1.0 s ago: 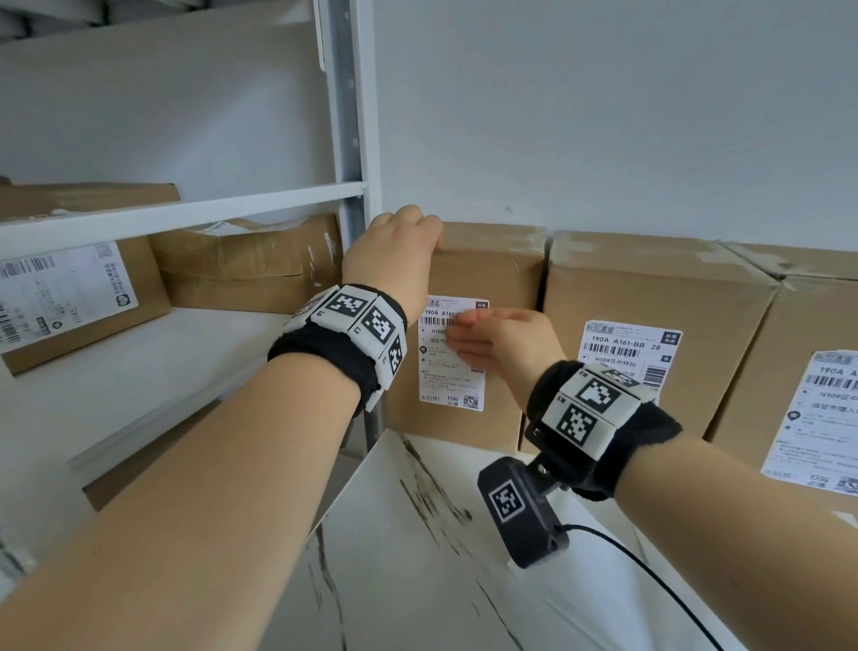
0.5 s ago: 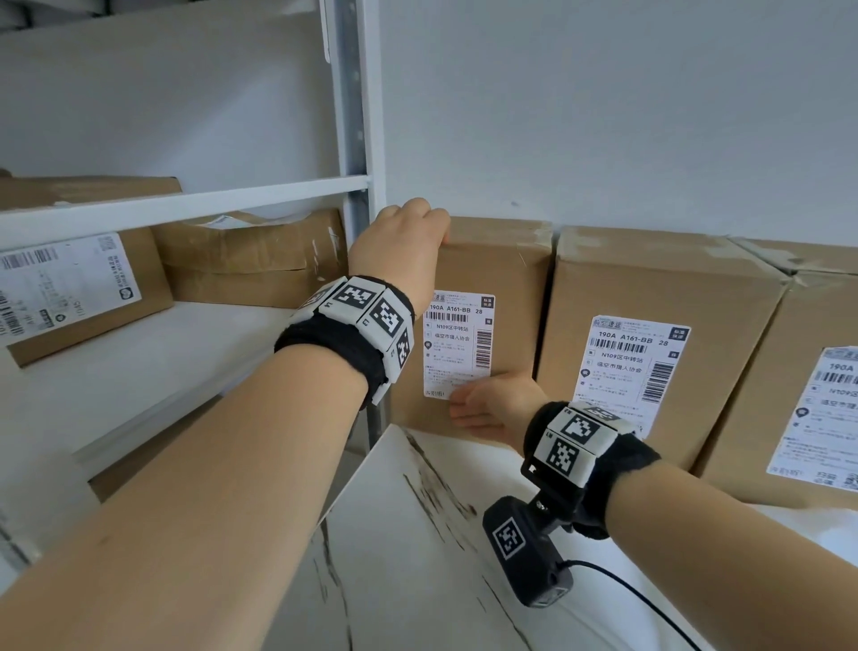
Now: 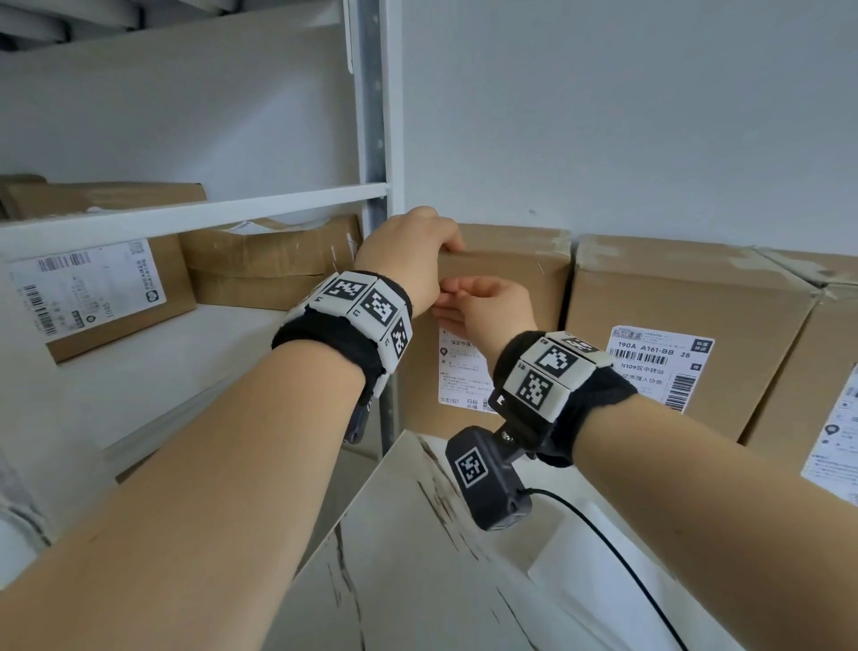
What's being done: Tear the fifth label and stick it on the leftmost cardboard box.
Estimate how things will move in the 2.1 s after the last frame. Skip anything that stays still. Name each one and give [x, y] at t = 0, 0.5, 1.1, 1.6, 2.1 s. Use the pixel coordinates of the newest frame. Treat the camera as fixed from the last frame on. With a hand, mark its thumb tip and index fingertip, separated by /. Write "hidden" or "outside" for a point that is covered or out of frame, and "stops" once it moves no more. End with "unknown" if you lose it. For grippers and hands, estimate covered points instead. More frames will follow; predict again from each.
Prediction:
left hand: [429, 269]/[460, 244] [422, 266]/[459, 242] [430, 303]/[451, 250] [429, 293]/[450, 249] [485, 293]/[478, 246]
right hand: [462, 296]/[440, 295] [452, 391]/[434, 389] [508, 310]/[480, 310] [494, 411]/[473, 405] [559, 394]/[545, 406]

